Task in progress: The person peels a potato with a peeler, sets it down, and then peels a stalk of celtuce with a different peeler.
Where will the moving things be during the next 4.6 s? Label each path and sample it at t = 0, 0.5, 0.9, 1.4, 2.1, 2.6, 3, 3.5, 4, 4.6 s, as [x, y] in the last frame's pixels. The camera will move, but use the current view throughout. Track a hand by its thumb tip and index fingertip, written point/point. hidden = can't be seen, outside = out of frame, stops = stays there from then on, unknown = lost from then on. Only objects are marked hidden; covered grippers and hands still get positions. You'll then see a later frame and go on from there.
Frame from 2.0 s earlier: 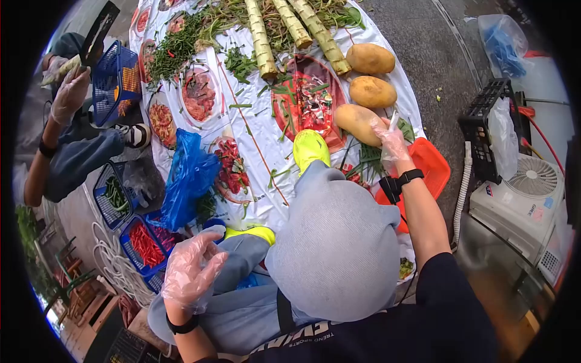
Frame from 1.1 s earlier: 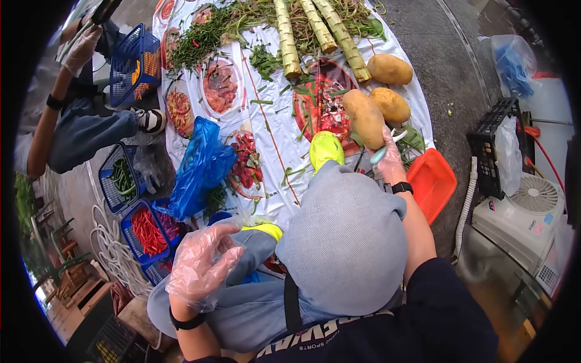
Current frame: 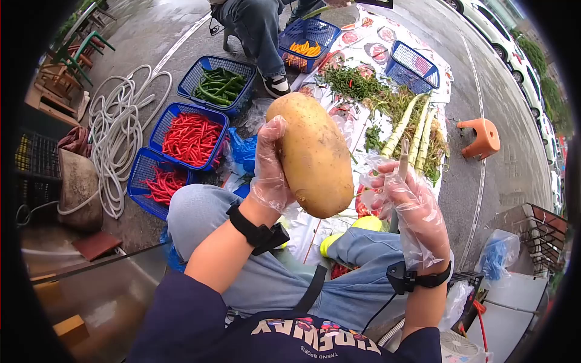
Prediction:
large oblong potato: [310, 154] [322, 167] [337, 174] [347, 177] [344, 178] [343, 172] [339, 170] [333, 166] [315, 138] [320, 150]
small white and teal Y-peeler: [402, 168] [392, 166] [398, 163] [371, 173] [370, 169] [364, 168] [361, 170] [359, 176] [384, 170] [370, 173]
left hand: [275, 116]/[316, 109] [299, 131]/[326, 132] [323, 160]/[340, 151] [352, 174]/[352, 155] [354, 166]/[351, 154] [346, 156]/[348, 142] [337, 147]/[345, 145] [321, 132]/[332, 136] [288, 102]/[309, 101] [287, 114]/[314, 114]
right hand: [389, 180]/[379, 170] [381, 182]/[394, 159] [397, 176]/[400, 155] [372, 177]/[375, 171] [370, 178]/[370, 178] [372, 178]/[371, 177] [367, 183]/[365, 182] [360, 194]/[356, 189] [390, 180]/[384, 195] [338, 203]/[357, 166]

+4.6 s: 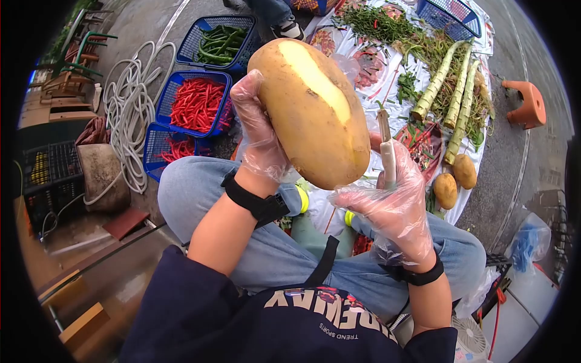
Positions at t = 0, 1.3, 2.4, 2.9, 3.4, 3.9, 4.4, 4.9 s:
large oblong potato: [310, 113] [320, 104] [272, 32] [276, 12] [265, 12] [272, 13] [274, 23] [272, 33]
small white and teal Y-peeler: [387, 150] [375, 146] [389, 199] [429, 194] [440, 173] [451, 163] [463, 156] [466, 156]
left hand: [247, 71]/[300, 62] [304, 115]/[326, 106] [244, 40]/[272, 27] [229, 1]/outside [225, 3]/outside [229, 2]/outside [228, 13]/[271, 6] [230, 13]/[280, 7]
right hand: [332, 195]/[367, 136] [382, 165]/[386, 173] [374, 190]/[383, 197] [405, 173]/[422, 185] [416, 161]/[423, 155] [426, 146]/[419, 154] [428, 145]/[416, 146] [433, 139]/[420, 155]

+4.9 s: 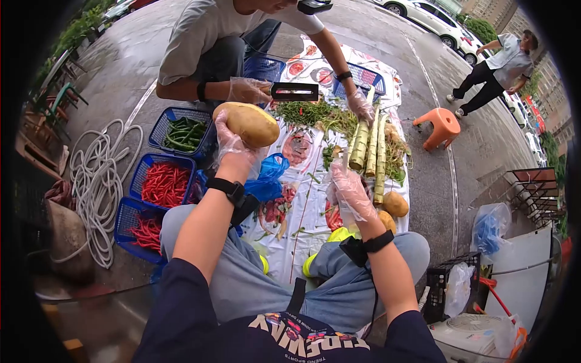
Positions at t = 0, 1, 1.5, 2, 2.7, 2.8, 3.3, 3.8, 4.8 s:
large oblong potato: [247, 124] [254, 127] [257, 128] [254, 122] [315, 54] [315, 54] hidden hidden hidden
small white and teal Y-peeler: [346, 160] [342, 161] [342, 164] [346, 155] [314, 112] [309, 110] [318, 62] hidden hidden
large slotted metal peeler with wooden handle: [292, 92] [292, 92] [292, 92] [292, 92] [292, 92] [292, 92] [292, 92] [364, 145] [365, 106]
celtuce stalk: [352, 143] [352, 143] [352, 143] [352, 143] [352, 143] [352, 143] [352, 143] [352, 143] [361, 126]
left hand: [222, 110]/[244, 108] [230, 114]/[252, 114] [235, 112]/[255, 114] [226, 111]/[246, 109] [247, 111]/[254, 116] [245, 110]/[252, 115] [257, 116]/[267, 118] [295, 128]/[290, 139] [299, 135]/[299, 140]
right hand: [334, 166]/[332, 180] [332, 167]/[330, 182] [331, 169]/[329, 182] [352, 143]/[344, 154] [326, 113]/[314, 119] [322, 111]/[312, 115] [316, 133]/[306, 139] [343, 156]/[346, 162] [365, 128]/[365, 133]

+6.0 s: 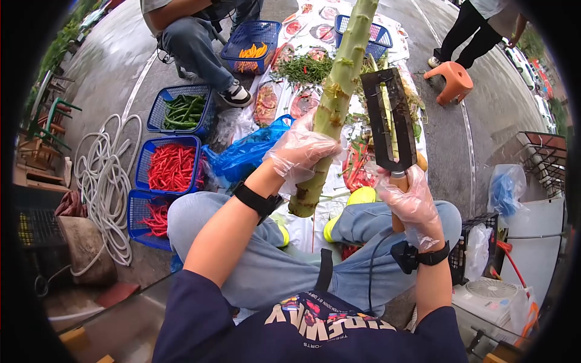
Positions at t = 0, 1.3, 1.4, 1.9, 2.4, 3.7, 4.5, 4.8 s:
large slotted metal peeler with wooden handle: [389, 125] [332, 101] [333, 101] [331, 111] [347, 101] [436, 92] [418, 74] [419, 68]
celtuce stalk: [338, 100] [331, 116] [332, 117] [335, 123] [339, 138] [345, 127] [350, 130] [338, 126]
left hand: [341, 148]/[336, 122] [328, 162]/[331, 159] [327, 164]/[329, 162] [341, 157]/[337, 139] [343, 171]/[341, 153] [333, 183]/[331, 158] [339, 180]/[331, 159] [338, 173]/[334, 153]
right hand: [377, 183]/[381, 169] [368, 129]/[374, 125] [364, 140]/[371, 127] [371, 136]/[375, 127] [379, 121]/[384, 121] [421, 104]/[420, 109] [392, 95]/[393, 94] [395, 94]/[397, 92]

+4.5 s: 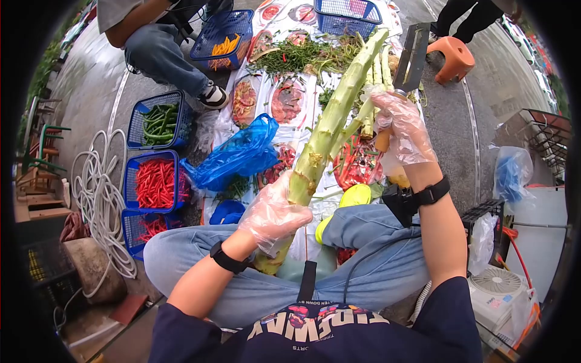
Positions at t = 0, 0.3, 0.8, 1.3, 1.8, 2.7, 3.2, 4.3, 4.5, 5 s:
large slotted metal peeler with wooden handle: [411, 64] [414, 54] [337, 73] [298, 136] [307, 125] [377, 58] [449, 61] [351, 110] [355, 88] [356, 67]
celtuce stalk: [322, 145] [306, 143] [292, 153] [287, 151] [292, 153] [329, 159] [359, 162] [305, 138] [297, 146] [287, 146]
left hand: [310, 212]/[302, 183] [308, 204]/[304, 175] [297, 202]/[299, 175] [296, 200]/[297, 172] [303, 209]/[306, 180] [318, 247]/[326, 202] [319, 262]/[329, 226] [308, 196]/[297, 165] [304, 191]/[300, 171] [296, 180]/[292, 158]
right hand: [377, 95]/[379, 91] [381, 93]/[384, 89] [353, 118]/[361, 117] [346, 151]/[349, 143] [351, 142]/[357, 136] [401, 95]/[406, 88] [438, 86]/[442, 98] [361, 126]/[367, 145] [371, 115]/[376, 132] [370, 110]/[381, 107]

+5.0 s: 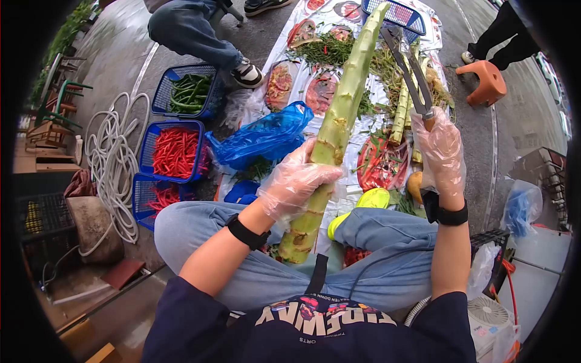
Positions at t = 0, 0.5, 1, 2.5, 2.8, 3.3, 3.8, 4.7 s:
large slotted metal peeler with wooden handle: [409, 74] [348, 127] [366, 100] [324, 181] [350, 104] [350, 111] [352, 118] [349, 111]
celtuce stalk: [334, 136] [338, 146] [351, 126] [345, 125] [353, 127] [349, 138] [349, 145] [346, 153]
left hand: [338, 171]/[335, 150] [343, 176]/[337, 152] [349, 185]/[342, 150] [336, 168]/[339, 138] [351, 168]/[346, 173] [347, 156]/[344, 180] [351, 153]/[343, 180] [353, 159]/[339, 192]
right hand: [415, 119]/[424, 118] [389, 154]/[405, 139] [387, 148]/[407, 130] [384, 174]/[395, 153] [386, 164]/[421, 118] [386, 162]/[420, 126] [386, 163]/[418, 142] [377, 165]/[408, 152]

